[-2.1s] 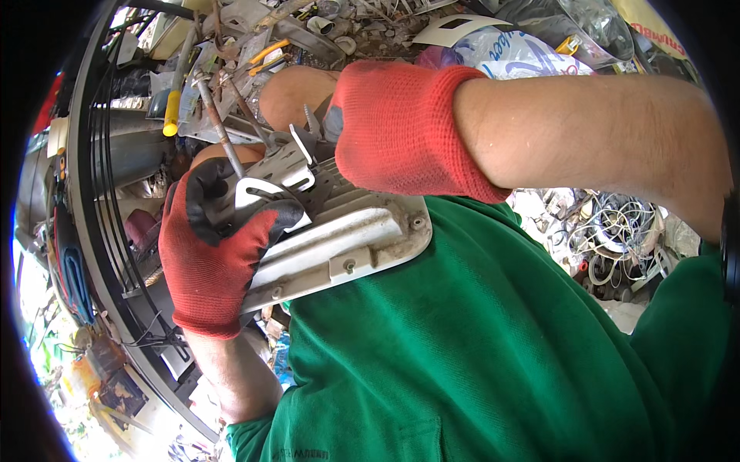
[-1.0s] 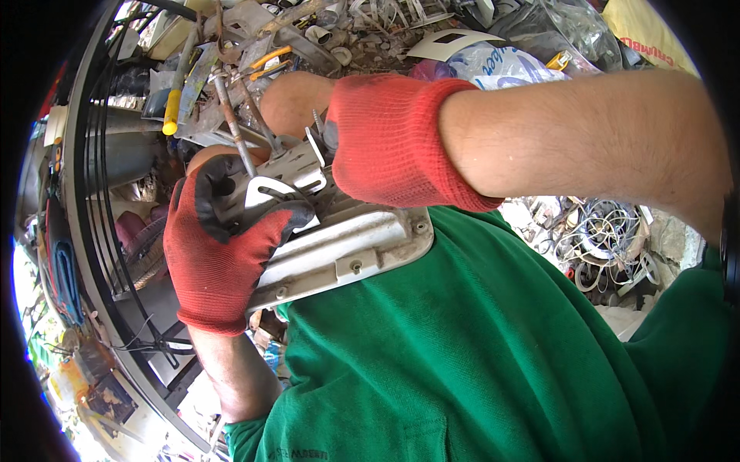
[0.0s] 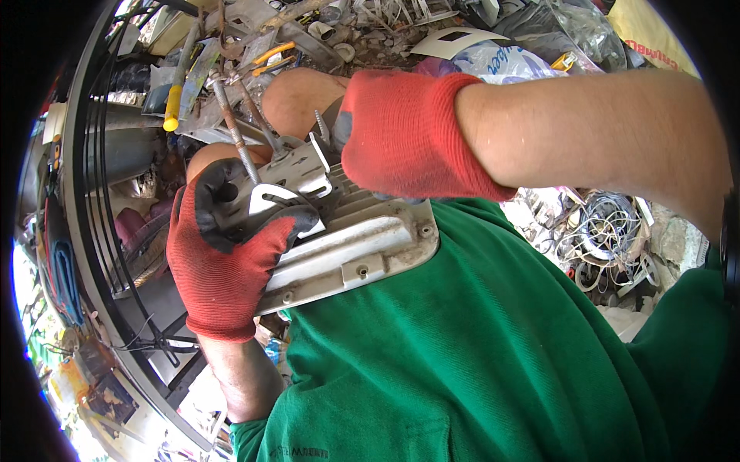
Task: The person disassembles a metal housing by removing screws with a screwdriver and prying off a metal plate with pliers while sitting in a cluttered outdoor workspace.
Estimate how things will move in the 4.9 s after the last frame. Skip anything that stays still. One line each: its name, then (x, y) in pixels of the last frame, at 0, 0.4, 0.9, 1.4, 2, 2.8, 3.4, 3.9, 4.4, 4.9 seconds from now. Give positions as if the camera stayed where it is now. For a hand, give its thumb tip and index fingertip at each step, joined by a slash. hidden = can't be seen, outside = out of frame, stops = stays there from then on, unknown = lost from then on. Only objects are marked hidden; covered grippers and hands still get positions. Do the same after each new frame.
finned metal housing with mounting bracket: (332, 228) (325, 227) (322, 235) (328, 233) (322, 213) (327, 214) (327, 218) (327, 217) (328, 222) (320, 226)
left hand: (293, 219)/(231, 173) (291, 227)/(231, 173) (285, 241)/(219, 187) (290, 227)/(231, 182) (284, 190)/(231, 156) (289, 195)/(234, 156) (289, 203)/(232, 159) (286, 203)/(235, 158) (292, 209)/(238, 163) (282, 218)/(229, 171)
right hand: (361, 154)/(370, 164) (380, 145)/(372, 148) (389, 142)/(361, 128) (405, 138)/(375, 119) (376, 176)/(377, 165) (381, 183)/(391, 174) (388, 169)/(389, 153) (379, 170)/(382, 162) (381, 160)/(381, 144) (394, 170)/(365, 143)

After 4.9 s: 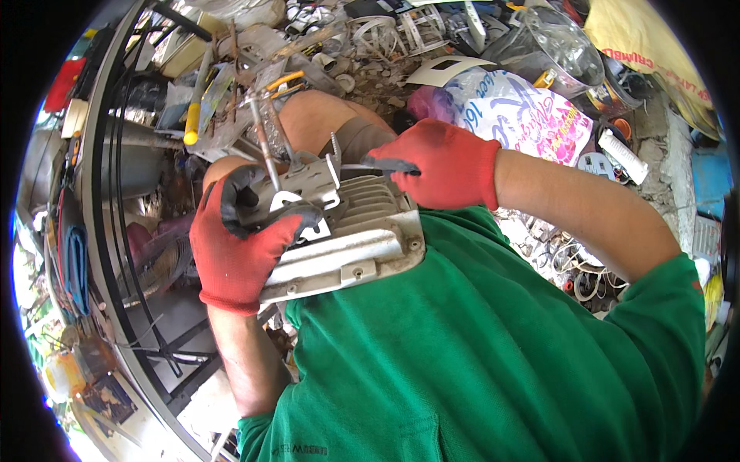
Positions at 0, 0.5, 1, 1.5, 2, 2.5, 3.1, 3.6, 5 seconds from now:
L-shaped metal hex key: (364, 167) (357, 145) (369, 194) (362, 192) (363, 190) (357, 196) (370, 185) (359, 185) (359, 201)
left hand: (300, 217)/(254, 176) (304, 230)/(254, 182) (297, 228)/(254, 187) (293, 224)/(255, 186) (302, 221)/(255, 183) (303, 225)/(249, 189) (298, 224)/(248, 185) (292, 223)/(244, 186) (301, 240)/(241, 196)
right hand: (396, 179)/(370, 158) (385, 144)/(363, 128) (413, 202)/(384, 179) (411, 205)/(378, 179) (415, 208)/(382, 175) (426, 214)/(394, 200) (425, 190)/(391, 175) (418, 195)/(378, 167) (416, 213)/(381, 184)

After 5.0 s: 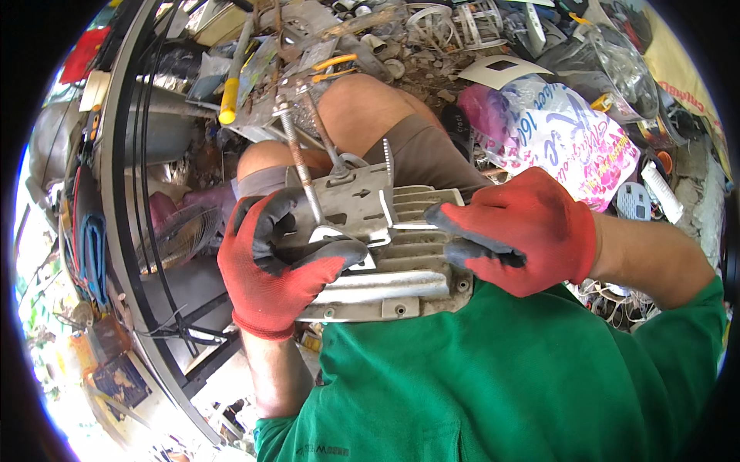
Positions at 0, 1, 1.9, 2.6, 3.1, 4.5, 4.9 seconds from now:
finned metal housing with mounting bracket: (372, 248) (381, 249) (380, 245) (385, 245) (401, 242) (393, 239) (394, 244)
L-shaped metal hex key: (421, 226) (406, 171) (405, 166) (426, 181) (444, 194) (426, 205) (435, 218)
left hand: (352, 260)/(285, 198) (369, 260)/(300, 194) (370, 268)/(296, 202) (370, 283)/(303, 212) (376, 241)/(308, 197) (362, 239)/(302, 191) (372, 253)/(303, 194)
right hand: (477, 247)/(449, 214) (429, 175)/(400, 154) (433, 167)/(409, 147) (437, 174)/(427, 156) (492, 204)/(460, 183) (473, 222)/(470, 211) (473, 235)/(475, 228)

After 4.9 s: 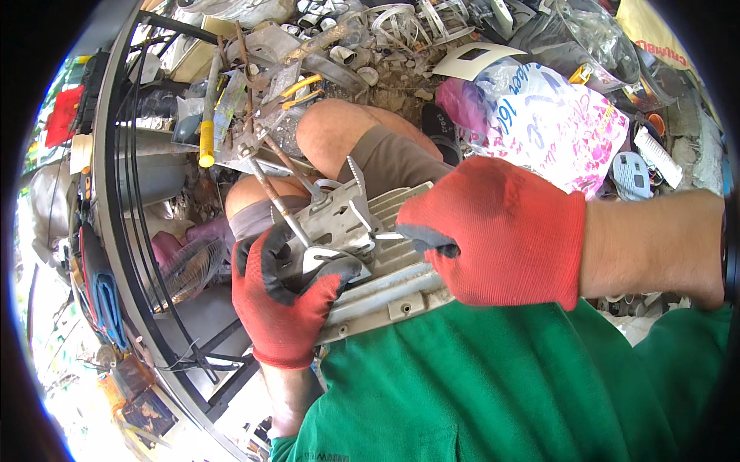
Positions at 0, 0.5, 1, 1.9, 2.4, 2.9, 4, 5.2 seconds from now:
finned metal housing with mounting bracket: (370, 263) (348, 266) (338, 263) (364, 250) (351, 251) (315, 263) (331, 246) (316, 230)
L-shaped metal hex key: (397, 236) (366, 207) (353, 210) (391, 196) (436, 176) (276, 197) (304, 226) (287, 171)
left hand: (349, 276)/(278, 230) (319, 279)/(270, 223) (297, 257)/(280, 217) (301, 211)/(297, 184) (280, 220)/(289, 193) (273, 304)/(246, 285) (311, 256)/(301, 247) (288, 236)/(253, 221)
right hand: (438, 246)/(440, 238) (391, 209)/(375, 191) (393, 196)/(361, 186) (438, 199)/(425, 181) (480, 180)/(466, 182) (331, 233)/(309, 214) (347, 234)/(322, 224) (304, 200)/(294, 167)

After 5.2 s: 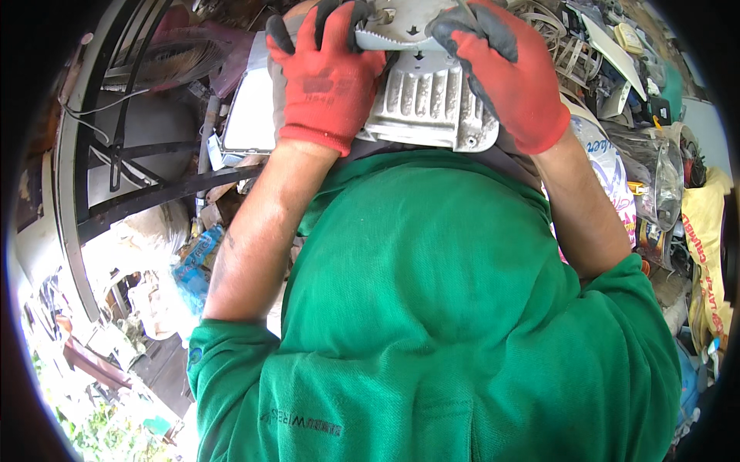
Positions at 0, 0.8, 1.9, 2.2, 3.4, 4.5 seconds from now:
finned metal housing with mounting bracket: (419, 75) (442, 94) (423, 68) (430, 59) (430, 65) (431, 56)
L-shaped metal hex key: (467, 9) (539, 27) hidden hidden hidden hidden
yellow-handled pliers: outside outside outside (478, 5) (545, 154) (509, 89)
left hand: (372, 56)/(369, 8) (414, 13)/outside outside outside outside outside
right hand: (459, 40)/(464, 15) (531, 66)/(508, 41) (575, 55)/(577, 22) (458, 3)/outside (574, 235)/(557, 202) (551, 226)/(535, 105)

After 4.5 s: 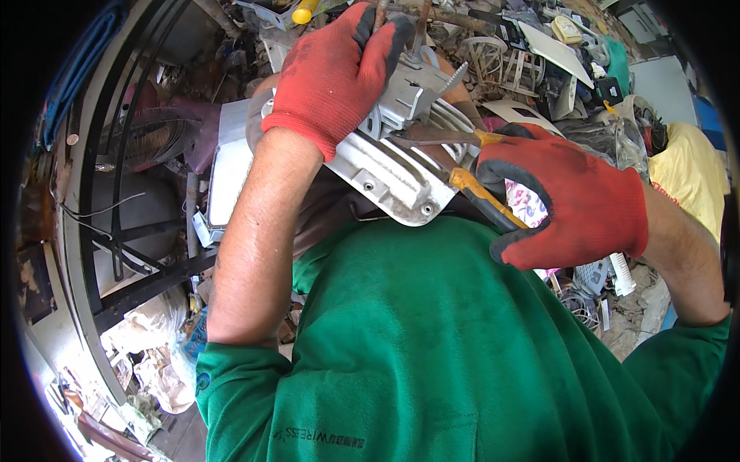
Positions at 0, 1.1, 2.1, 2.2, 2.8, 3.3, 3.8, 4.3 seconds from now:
yellow-handled pliers: (460, 156) (456, 118) (468, 154) (467, 149) (466, 161) (471, 165) (469, 162) (467, 134)
left hand: (391, 26)/(389, 21) (394, 33)/(391, 35) (397, 28)/(395, 17) (391, 26)/(390, 16) (403, 20)/(398, 25) (407, 29)/(393, 20) (407, 31)/(400, 25) (381, 27)/(381, 13)
right hand: (515, 259)/(485, 158) (524, 159)/(480, 129) (524, 234)/(493, 166) (519, 238)/(493, 167) (531, 284)/(509, 209) (511, 290)/(509, 228) (506, 286)/(505, 223) (535, 191)/(508, 156)

